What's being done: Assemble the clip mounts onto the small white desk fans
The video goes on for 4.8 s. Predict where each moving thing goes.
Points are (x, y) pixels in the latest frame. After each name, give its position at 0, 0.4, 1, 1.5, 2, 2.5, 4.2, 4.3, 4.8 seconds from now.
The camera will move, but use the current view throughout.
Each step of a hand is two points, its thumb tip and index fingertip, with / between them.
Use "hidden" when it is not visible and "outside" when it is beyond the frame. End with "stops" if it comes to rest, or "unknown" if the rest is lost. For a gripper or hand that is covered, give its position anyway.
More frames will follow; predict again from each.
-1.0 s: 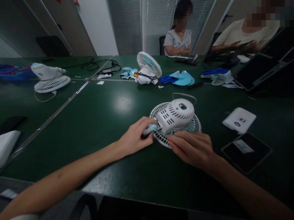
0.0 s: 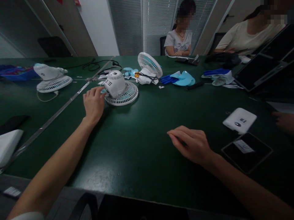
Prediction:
small white desk fan: (119, 89) (119, 89) (123, 89) (161, 108) (165, 110) stops
white plastic clip mount: (103, 92) (102, 93) (112, 98) (142, 123) (144, 131) (147, 143) (144, 129) (141, 124) (143, 127)
light blue knob screw: (112, 102) (112, 108) (112, 108) (112, 108) (112, 108) (112, 108) hidden (190, 173) (163, 129)
left hand: (105, 94)/(104, 88) (109, 95)/(100, 87) (116, 99)/(115, 100) (149, 123)/(147, 123) (141, 137)/(144, 119) (151, 151)/(152, 151) (145, 135)/(146, 122) (141, 130)/(137, 116) (146, 132)/(146, 124)
right hand: (173, 137)/(169, 135) (172, 137)/(168, 134) (170, 135)/(166, 134) (166, 139)/(159, 130) (167, 137)/(159, 130) (160, 155)/(156, 144) (162, 216)/(150, 208) (175, 181)/(166, 169) (160, 131)/(157, 125)

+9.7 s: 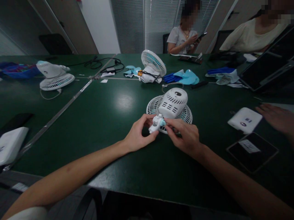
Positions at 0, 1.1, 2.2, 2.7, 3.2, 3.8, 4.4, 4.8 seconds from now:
right hand: (169, 128)/(165, 120) (169, 128)/(165, 122) (166, 127)/(166, 122) (167, 130)/(166, 129) (170, 128)/(168, 128) (172, 131)/(165, 127) (171, 130)/(166, 127) (172, 130)/(165, 124)

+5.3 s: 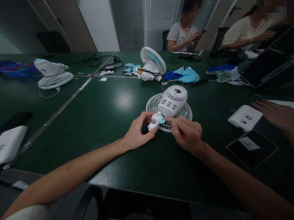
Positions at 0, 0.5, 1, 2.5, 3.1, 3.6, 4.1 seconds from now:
small white desk fan: (171, 106) (171, 106) (171, 106) (165, 107) (117, 85) stops
white plastic clip mount: (153, 123) (153, 123) (153, 123) (139, 109) (99, 92) (104, 90) (109, 94)
light blue knob screw: (162, 120) (161, 120) (162, 120) (143, 106) (100, 89) (108, 90) (114, 93)
left hand: (156, 130)/(156, 116) (156, 130)/(156, 116) (156, 130)/(156, 116) (144, 110)/(146, 105) (104, 91)/(103, 87) (109, 92)/(109, 86) (117, 95)/(115, 86)
right hand: (172, 125)/(166, 120) (172, 124)/(166, 121) (169, 129)/(163, 126) (176, 126)/(169, 119) (174, 125)/(167, 119) stops

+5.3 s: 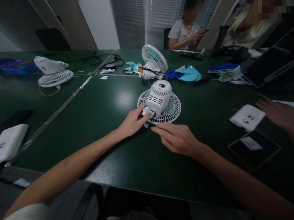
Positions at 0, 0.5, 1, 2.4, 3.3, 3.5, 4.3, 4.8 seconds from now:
small white desk fan: (159, 102) (170, 106) stops
white plastic clip mount: (144, 114) (142, 129) (143, 127) (164, 133) (160, 126) (160, 126) (158, 126) (157, 126)
light blue knob screw: (146, 125) (146, 125) (146, 125) (193, 120) (174, 117) (173, 118) (171, 122) (168, 122)
left hand: (150, 114)/(150, 113) (148, 111)/(149, 117) (147, 132)/(145, 126) (166, 136)/(163, 126) (160, 125)/(157, 120) (160, 125)/(157, 121) (157, 123)/(156, 120) (157, 123)/(155, 121)
right hand: (163, 136)/(153, 129) (152, 153)/(140, 141) (148, 162)/(133, 147) (190, 125)/(193, 122) (174, 123)/(177, 120) (173, 124)/(176, 122) (170, 127)/(173, 125) (170, 127)/(167, 127)

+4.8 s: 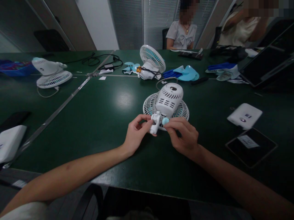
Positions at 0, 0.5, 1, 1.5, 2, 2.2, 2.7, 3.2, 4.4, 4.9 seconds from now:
right hand: (168, 127)/(165, 127) (166, 127)/(161, 127) (165, 126)/(162, 121) (165, 125)/(161, 119) (164, 125)/(162, 118) (166, 127)/(162, 118) (163, 125)/(163, 121) (165, 125)/(165, 121) (164, 124)/(165, 126) (167, 127)/(165, 119)

